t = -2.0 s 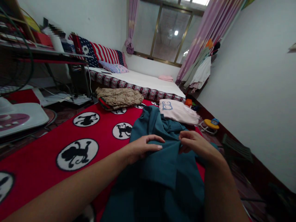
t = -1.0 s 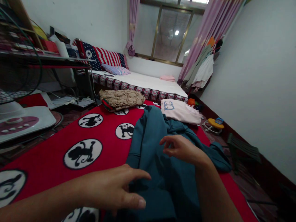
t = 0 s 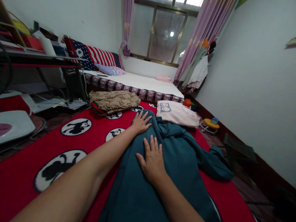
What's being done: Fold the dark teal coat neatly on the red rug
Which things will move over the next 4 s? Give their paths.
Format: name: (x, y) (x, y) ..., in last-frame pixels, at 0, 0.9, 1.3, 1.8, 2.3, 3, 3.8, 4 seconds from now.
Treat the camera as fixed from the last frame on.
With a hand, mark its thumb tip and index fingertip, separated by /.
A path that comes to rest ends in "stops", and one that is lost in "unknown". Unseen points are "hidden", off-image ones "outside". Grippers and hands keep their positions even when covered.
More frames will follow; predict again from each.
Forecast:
dark teal coat: (162, 168) (162, 168) (158, 179) (162, 179) (148, 171) (147, 160) (149, 156) (149, 156)
left hand: (151, 124)/(151, 117) (139, 139)/(136, 124) (140, 139)/(136, 128) (136, 141)/(137, 130) (127, 137)/(127, 128) (123, 124)/(126, 123) (130, 127)/(136, 119) (133, 133)/(139, 122)
right hand: (137, 154)/(144, 139) (146, 147)/(151, 139) outside/(125, 188) (126, 206)/(119, 195) (125, 177)/(127, 163) (163, 114)/(162, 115) (147, 115)/(146, 105) (144, 118)/(143, 118)

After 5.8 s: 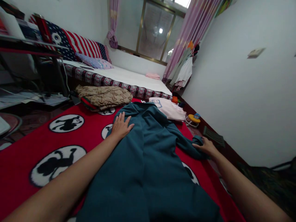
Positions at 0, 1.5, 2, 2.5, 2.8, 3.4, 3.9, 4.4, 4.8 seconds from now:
dark teal coat: (146, 157) (145, 163) (144, 158) (145, 158) (146, 163) (144, 168) (144, 168) (143, 173) (130, 166)
left hand: (133, 124)/(130, 116) (147, 147)/(149, 138) (147, 147)/(148, 138) (146, 145)/(149, 135) (141, 133)/(142, 129) (134, 134)/(136, 123) (134, 134)/(136, 129) (133, 110)/(138, 108) (107, 110)/(113, 109)
right hand: (194, 143)/(199, 139) (205, 180)/(200, 177) (196, 139)/(196, 140) (214, 131)/(207, 132) (183, 100)/(180, 97) (198, 195)/(195, 186) (204, 218)/(204, 207) (197, 202)/(198, 199) outside/(152, 209)

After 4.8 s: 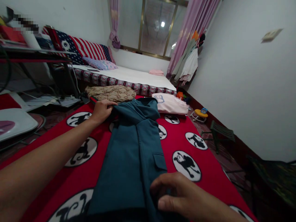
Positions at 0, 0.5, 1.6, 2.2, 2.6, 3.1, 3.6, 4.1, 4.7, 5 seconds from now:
dark teal coat: (134, 154) (135, 146) (140, 139) (139, 141) (138, 157) (137, 162) (134, 161) (134, 148) stops
left hand: (112, 106)/(117, 105) (139, 125)/(142, 126) (140, 125)/(141, 120) (141, 123)/(141, 117) (139, 125)/(139, 117) (140, 132)/(149, 131) (139, 133)/(147, 134) (117, 113)/(121, 109) (107, 108)/(107, 107) (110, 92)/(115, 102)
right hand: (158, 199)/(152, 186) (148, 152)/(146, 151) (154, 106)/(157, 104) (147, 105)/(144, 103) (150, 123)/(147, 119) (184, 220)/(179, 197) outside (133, 132)/(139, 123) (137, 128)/(139, 123) (163, 118)/(156, 116)

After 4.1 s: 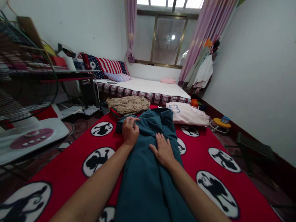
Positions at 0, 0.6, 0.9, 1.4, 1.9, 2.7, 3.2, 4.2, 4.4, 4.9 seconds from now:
dark teal coat: (150, 162) (149, 160) (154, 162) (156, 164) (155, 164) (157, 165) (160, 164) (155, 161) (154, 161) (155, 158)
left hand: (135, 124)/(139, 121) (126, 119)/(125, 118) (139, 111)/(141, 118) (156, 145)/(155, 146) (156, 158)/(156, 159) (168, 138)/(167, 135) (160, 122)/(153, 119) (154, 136)/(151, 128) (152, 135)/(153, 134) (152, 146)/(153, 147)
right hand: (150, 144)/(155, 134) (155, 141)/(155, 134) (182, 131)/(173, 128) (169, 159)/(176, 157) (174, 166)/(174, 162) (180, 129)/(181, 129) (164, 139)/(170, 120) (163, 147)/(164, 136) (166, 145)/(163, 140) (169, 132)/(166, 126)

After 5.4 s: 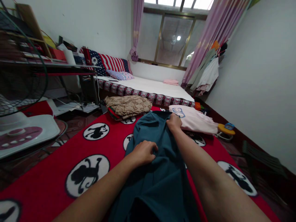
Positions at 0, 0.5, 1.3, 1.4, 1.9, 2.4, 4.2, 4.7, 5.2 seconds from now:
dark teal coat: (155, 165) (155, 166) (157, 165) (157, 165) (154, 168) (157, 179) (158, 179) (158, 140) (156, 184)
left hand: (153, 157)/(158, 153) (154, 158)/(159, 153) (157, 149)/(160, 146) (153, 141)/(157, 139) (134, 135)/(137, 131) (144, 134)/(146, 134) outside (145, 134)/(140, 131) (135, 190)/(133, 183)
right hand: (169, 122)/(170, 118) (151, 120)/(158, 114) (159, 120)/(159, 117) (161, 119)/(161, 115) (157, 123)/(158, 117) (175, 172)/(165, 173) outside (173, 141)/(177, 135) (196, 207)/(184, 183)

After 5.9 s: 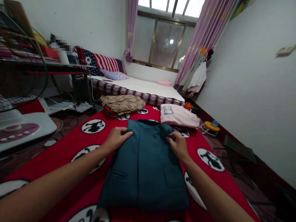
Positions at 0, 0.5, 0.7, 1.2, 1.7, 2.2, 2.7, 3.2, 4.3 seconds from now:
dark teal coat: (146, 162) (145, 153) stops
left hand: (135, 132)/(131, 135) (146, 129)/(147, 122) (151, 132)/(149, 126) (147, 126)/(145, 123) (147, 126)/(145, 123) unknown
right hand: (167, 136)/(168, 136) (156, 131)/(157, 122) (150, 132)/(152, 126) (153, 128)/(157, 124) stops

